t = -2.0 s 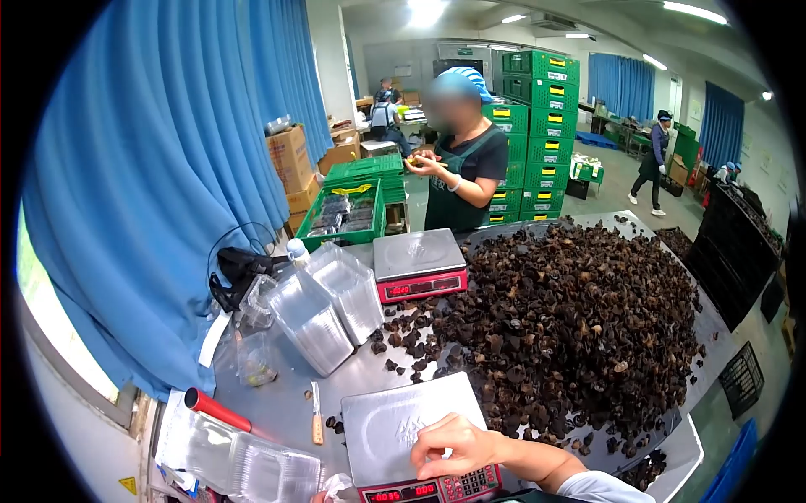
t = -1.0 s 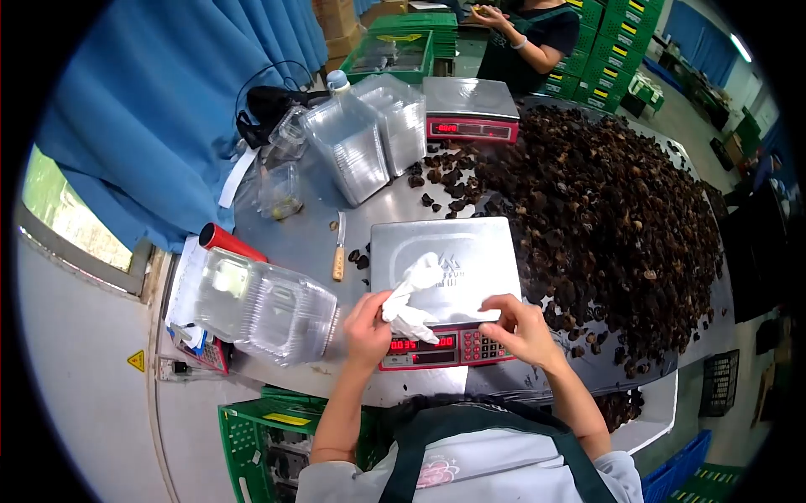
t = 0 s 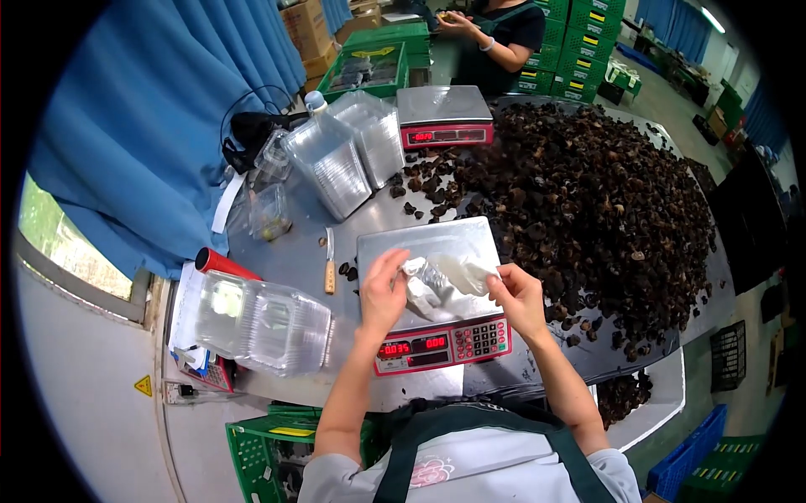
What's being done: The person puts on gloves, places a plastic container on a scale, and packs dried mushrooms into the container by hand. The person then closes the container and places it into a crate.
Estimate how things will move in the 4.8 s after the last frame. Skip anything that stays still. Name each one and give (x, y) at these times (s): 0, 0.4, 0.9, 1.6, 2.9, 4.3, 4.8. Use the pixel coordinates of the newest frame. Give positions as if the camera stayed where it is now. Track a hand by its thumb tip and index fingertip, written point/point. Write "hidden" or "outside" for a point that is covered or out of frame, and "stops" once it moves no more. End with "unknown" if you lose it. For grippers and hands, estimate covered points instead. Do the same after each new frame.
white latex glove: (471, 277) (480, 287) (497, 314) (499, 343) (492, 340) (525, 411) (518, 275)
white latex glove: (423, 289) (413, 269) stops
left hand: (400, 273)/(405, 252) (456, 306)/(464, 283) (484, 320)/(489, 311) (492, 347)/(492, 326) (484, 335)/(478, 331) (463, 472)/(451, 484) (501, 289)/(509, 286)
right hand: (488, 277)/(486, 280) (494, 279)/(489, 287) (512, 319)/(505, 293) (500, 326)/(508, 330) (496, 342)/(505, 336) (567, 493)/(572, 494) (516, 286)/(520, 283)

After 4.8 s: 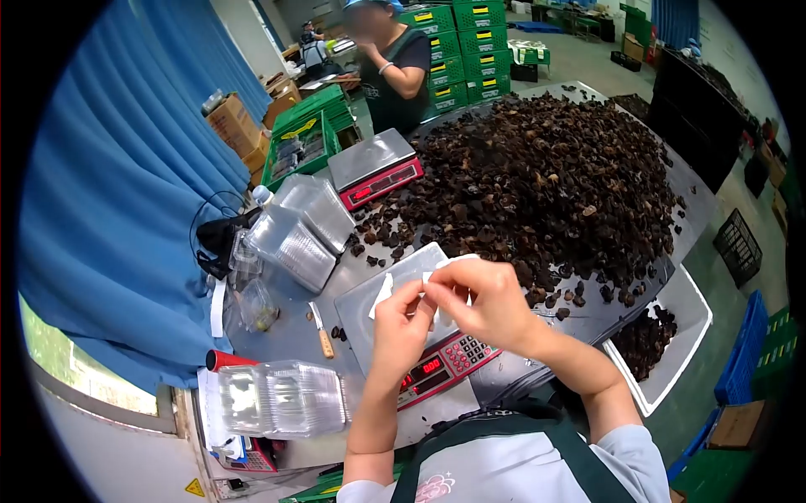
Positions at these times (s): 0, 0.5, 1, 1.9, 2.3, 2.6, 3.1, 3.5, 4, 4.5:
white latex glove: (438, 279) (476, 295) (515, 306) (548, 276) (542, 253) (505, 274) (515, 262) (492, 301) hidden hidden
white latex glove: (382, 294) (382, 294) (382, 294) (382, 294) (382, 294) (382, 294) (382, 294) (382, 294) (430, 298) (476, 300)
left hand: (433, 295)/(441, 291) (461, 303)/(467, 295) (505, 302)/(518, 287) (537, 248)/(562, 231) (541, 233)/(541, 208) (477, 232)/(495, 230) (512, 234)/(501, 210) (499, 267)/(482, 248) (507, 280)/(498, 264) (520, 310)/(520, 302)
right hand: (432, 288)/(437, 284) (460, 336)/(467, 331) (502, 339)/(510, 339) (516, 331)/(525, 329) (520, 318)/(523, 312) (504, 326)/(513, 325) (496, 363)/(508, 346) (494, 376)/(498, 367) (508, 363)/(504, 357) (524, 340)/(517, 324)

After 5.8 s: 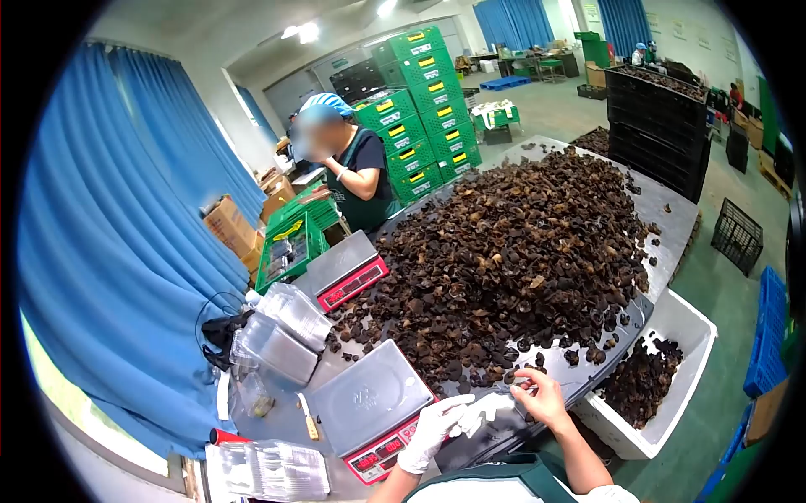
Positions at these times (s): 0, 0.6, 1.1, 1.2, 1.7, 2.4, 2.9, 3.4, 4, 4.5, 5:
white latex glove: (486, 411) (493, 430) (493, 423) (495, 421) (486, 403) (489, 412) (487, 412) (492, 414) (497, 432) (498, 415) (487, 433)
left hand: (464, 408)/(471, 401) (483, 417)/(486, 404) (487, 429)/(490, 423) (485, 428)/(487, 423) (475, 414)/(482, 411) (475, 413)/(484, 405) (473, 416)/(479, 414) (475, 414)/(473, 408) (477, 418)/(479, 416) (483, 421)/(478, 400) (482, 423)/(483, 415)
right hand: (511, 388)/(514, 378) (485, 430)/(486, 419) (502, 407)/(502, 414) (501, 408)/(501, 413) (478, 428)/(484, 419) (495, 412)/(498, 408) (483, 425)/(489, 410) (496, 410)/(495, 410) (493, 415)/(494, 413) (499, 409)/(495, 411) (492, 416)/(491, 412)

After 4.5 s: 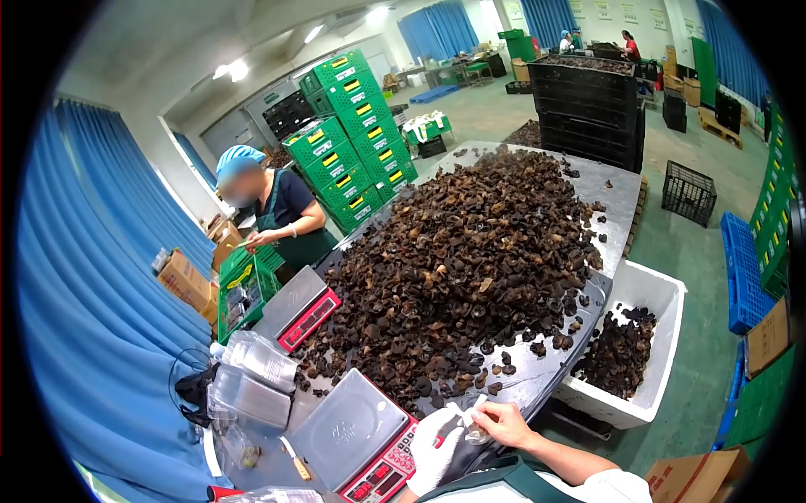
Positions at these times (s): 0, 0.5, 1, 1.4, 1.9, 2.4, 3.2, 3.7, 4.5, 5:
white latex glove: (471, 421) (466, 440) (459, 441) (451, 446) (444, 448) (432, 444) (436, 430) (447, 433) (446, 434) (455, 435)
left hand: (459, 430)/(448, 412) (458, 432)/(458, 425) (446, 432)/(450, 426) (441, 437)/(442, 431) (431, 435)/(437, 425) (438, 431)/(442, 422) (439, 421)/(444, 415) (446, 422)/(452, 418) (440, 417)/(447, 416) (434, 420)/(442, 420)
right hand: (472, 415)/(469, 418) (466, 424)/(465, 420) (458, 426)/(457, 417) (445, 430)/(447, 424) (451, 411)/(449, 407) (443, 432)/(443, 429) (445, 420)/(447, 416) (452, 410)/(450, 406) (448, 419)/(449, 415) (450, 417)/(446, 412)

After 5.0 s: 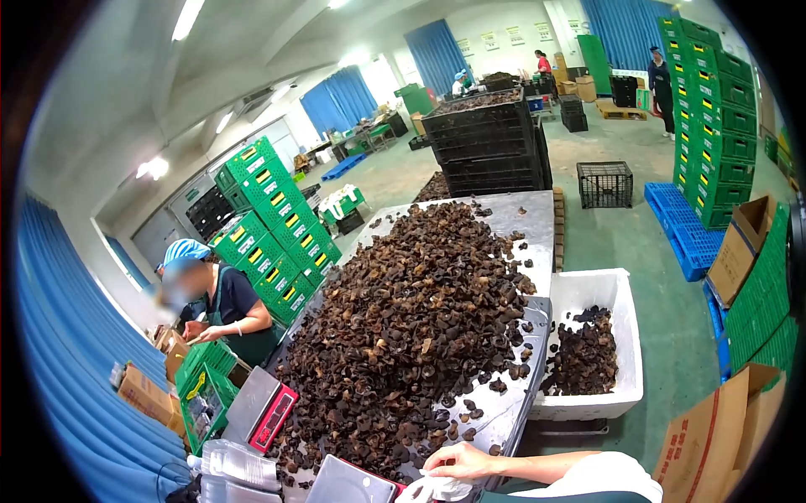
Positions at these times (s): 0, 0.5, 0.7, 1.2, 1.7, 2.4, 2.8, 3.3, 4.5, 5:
left hand: (418, 480)/(426, 478) (409, 489)/(430, 496) (393, 483)/(412, 496) (415, 485)/(416, 486) (413, 485)/(415, 479) (412, 485)/(419, 482) (415, 492)/(418, 488) (417, 483)/(415, 477) (414, 487)/(407, 478) (417, 482)/(418, 475)
right hand: (431, 473)/(426, 470) (430, 471)/(430, 466) (433, 474)/(430, 465) (434, 486)/(425, 479) (434, 470)/(432, 467) (429, 467)/(426, 467) (431, 480)/(425, 480) (437, 477)/(429, 471) (433, 493)/(431, 487) (426, 484)/(443, 476)

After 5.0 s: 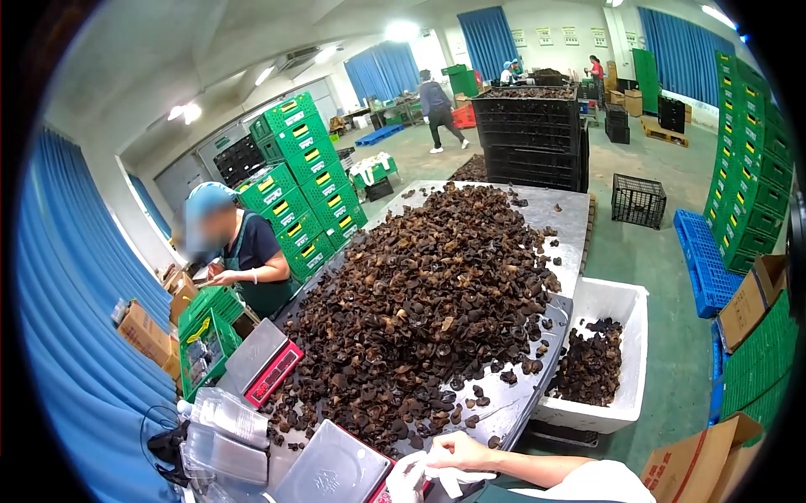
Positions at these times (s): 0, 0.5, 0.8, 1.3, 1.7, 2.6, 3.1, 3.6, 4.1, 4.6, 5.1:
white latex glove: (452, 478) (437, 474) (443, 460) (442, 462) (430, 464) (441, 464) (445, 460) (437, 425) (419, 439) outside (387, 477)
left hand: (421, 463)/(422, 456) (416, 460)/(416, 450) (433, 464)/(433, 452) (432, 462)/(428, 455) (420, 460)/(422, 454) (426, 460)/(425, 451) (447, 465)/(446, 455) (431, 459)/(426, 451) (405, 456)/(403, 449) outside (355, 489)/(347, 477)
right hand: (427, 465)/(445, 460) (431, 478)/(428, 468) (435, 446)/(437, 446) (439, 448)/(451, 449) (431, 465)/(423, 448) (434, 464)/(422, 448) (438, 457)/(436, 442) (436, 425)/(442, 400) (432, 429)/(426, 418) outside (399, 467)/(398, 459)

